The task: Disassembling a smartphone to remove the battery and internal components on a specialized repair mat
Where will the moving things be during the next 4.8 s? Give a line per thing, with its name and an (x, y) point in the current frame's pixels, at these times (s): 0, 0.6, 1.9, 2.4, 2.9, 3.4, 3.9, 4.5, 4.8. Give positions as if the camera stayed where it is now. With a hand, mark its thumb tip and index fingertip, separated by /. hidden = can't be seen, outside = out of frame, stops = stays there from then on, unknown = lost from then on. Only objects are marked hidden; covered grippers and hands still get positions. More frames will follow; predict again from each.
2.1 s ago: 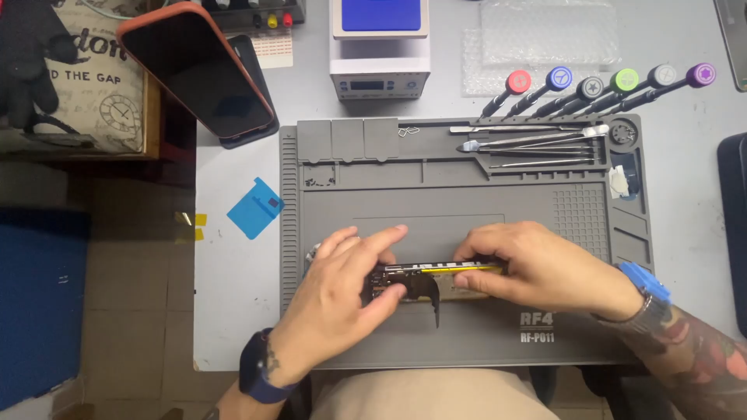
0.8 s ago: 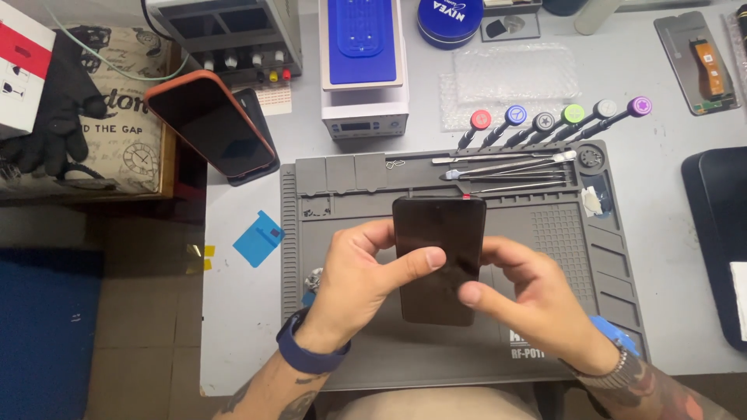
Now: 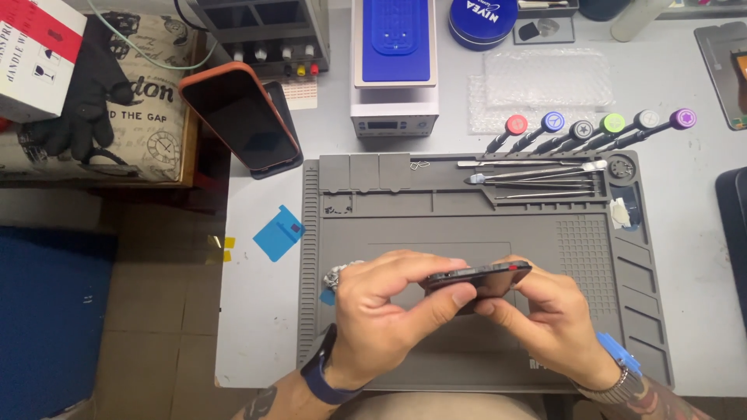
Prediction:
black smartphone with exposed battery: (474, 283) (462, 302) (492, 217) (489, 207) (477, 208) (442, 256) (424, 275) (430, 283) (433, 285)
left hand: (468, 293)/(459, 270) (501, 314)/(493, 288) (446, 257)/(443, 255) (438, 270)/(433, 274) (470, 290)/(472, 282) (444, 274)/(438, 226) (418, 241)/(424, 263) (434, 259)/(445, 248) (437, 262)/(445, 258)
right hand: (484, 303)/(482, 303) (483, 313)/(478, 294) (504, 234)/(497, 230) (500, 225)/(495, 223) (489, 225)/(483, 223) (459, 276)/(465, 275) (468, 278)/(448, 297) (461, 275)/(458, 294) (465, 279)/(461, 299)

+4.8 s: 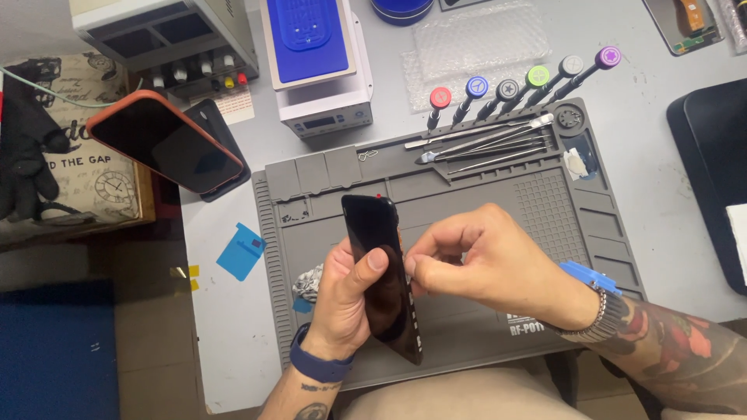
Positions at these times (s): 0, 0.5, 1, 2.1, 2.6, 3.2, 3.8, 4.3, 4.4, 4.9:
left hand: (382, 253)/(395, 245) (385, 258)/(395, 253) (385, 262)/(393, 258) (392, 263)/(399, 254) stops
right hand: (412, 265)/(412, 285) (413, 271)/(418, 292) (411, 276)/(416, 296) (417, 275)/(422, 296) stops

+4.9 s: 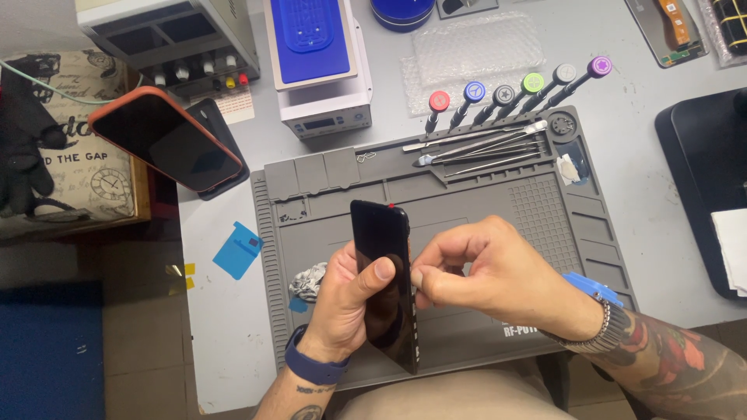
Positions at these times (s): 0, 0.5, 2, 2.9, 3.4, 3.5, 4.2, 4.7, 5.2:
black smartphone with exposed battery: (386, 285) (386, 285) (386, 285) (388, 285) (389, 285) (389, 285) (389, 286) (383, 279) (381, 255)
left hand: (391, 263)/(398, 254) (391, 263)/(397, 253) (390, 263)/(396, 253) (391, 264)/(399, 253) (392, 263)/(400, 252) (394, 264)/(401, 251) (393, 264)/(401, 253) (388, 258)/(392, 247) (324, 229)/(373, 206)
right hand: (415, 276)/(420, 296) (415, 276)/(420, 296) (415, 276)/(420, 296) (416, 277)/(423, 297) (418, 276)/(422, 296) (418, 276)/(422, 296) (417, 277)/(422, 298) (416, 269)/(421, 289) (412, 256)/(409, 247)

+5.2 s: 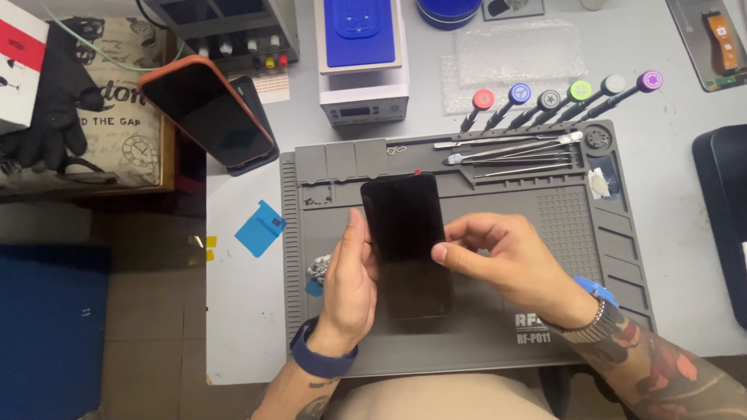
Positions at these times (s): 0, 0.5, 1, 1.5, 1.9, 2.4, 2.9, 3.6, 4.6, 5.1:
black smartphone with exposed battery: (407, 247) (404, 252) (415, 284) (430, 280) (426, 275) (427, 277) (427, 277) (421, 287) (376, 248) (389, 250)
left hand: (355, 214)/(404, 197) (422, 289)/(407, 206) (400, 334)/(452, 249) (422, 301)/(459, 270) (412, 267)/(416, 271) (411, 267)/(417, 270) (427, 273)/(426, 256) (449, 283)/(441, 240) (371, 228)/(356, 205) (305, 233)/(367, 192)
right hand: (438, 251)/(434, 243) (439, 261)/(429, 232) (453, 229)/(466, 221) (451, 236)/(482, 213) (448, 236)/(482, 215) (445, 236)/(477, 216) (443, 241)/(479, 217) (432, 251)/(463, 229) (432, 294)/(422, 267) (446, 294)/(428, 270)

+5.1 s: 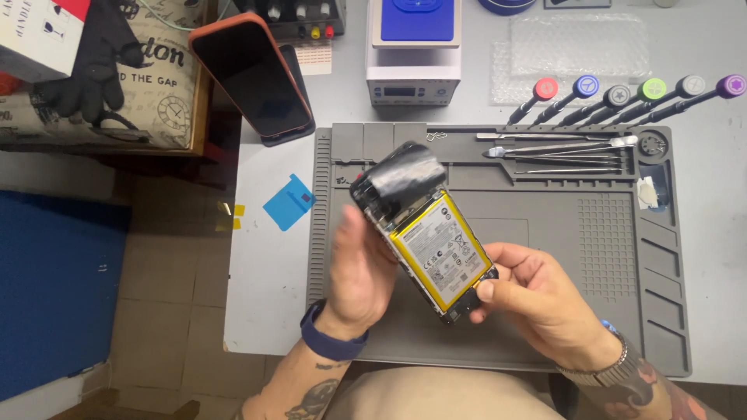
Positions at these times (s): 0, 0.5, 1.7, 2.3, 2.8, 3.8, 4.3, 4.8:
black smartphone with exposed battery: (425, 237) (432, 241) (457, 302) (455, 235) stops
left hand: (347, 210)/(410, 174) (409, 265)/(441, 175) (431, 297)/(457, 222) (478, 215)/(463, 187) (489, 256)/(492, 252) (457, 215)/(463, 216) (461, 217)/(461, 224) (464, 218)/(461, 228)
right hand: (478, 289)/(458, 262) (514, 298)/(470, 271) (502, 341)/(483, 337) (478, 283)/(473, 268) (466, 282)/(480, 278) (493, 237)/(489, 243) (489, 243)/(489, 251) (488, 246)/(491, 253)

